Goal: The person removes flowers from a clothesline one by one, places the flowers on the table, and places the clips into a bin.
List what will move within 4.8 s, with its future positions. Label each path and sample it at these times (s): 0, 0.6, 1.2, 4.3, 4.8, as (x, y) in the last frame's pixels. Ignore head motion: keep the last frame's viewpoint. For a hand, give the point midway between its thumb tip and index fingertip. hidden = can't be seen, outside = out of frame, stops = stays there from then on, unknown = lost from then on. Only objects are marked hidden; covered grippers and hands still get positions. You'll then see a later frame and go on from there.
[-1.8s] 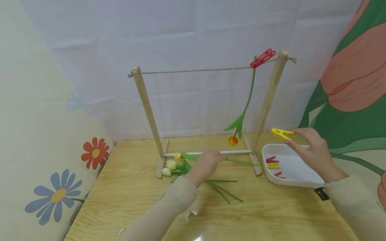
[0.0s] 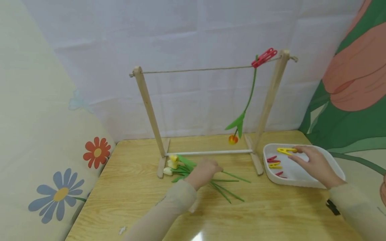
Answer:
yellow tulip: (209, 169) (208, 170) (208, 173) (209, 177) (209, 177)
yellow clothespin: (287, 151) (287, 158) (284, 167) (296, 179) (296, 179)
left hand: (221, 173) (219, 176) (220, 177) (213, 172) (214, 164)
right hand: (295, 153) (293, 161) (293, 169) unknown

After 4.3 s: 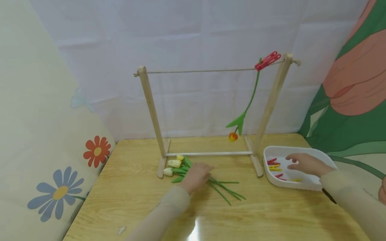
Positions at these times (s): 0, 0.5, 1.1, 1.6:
left hand: (214, 173) (215, 165) (217, 155) (223, 143)

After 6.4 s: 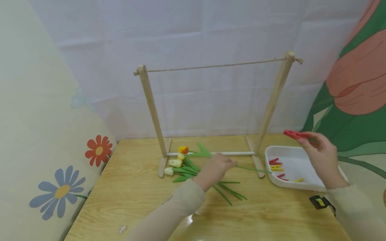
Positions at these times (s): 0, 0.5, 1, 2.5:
orange tulip: (223, 163) (219, 169) (219, 171) (217, 175)
red clothespin: (296, 135) (296, 142) (298, 147) (298, 154)
left hand: (233, 166) (232, 174) (232, 178) (230, 183)
right hand: (304, 137) (306, 144) (306, 149) (302, 155)

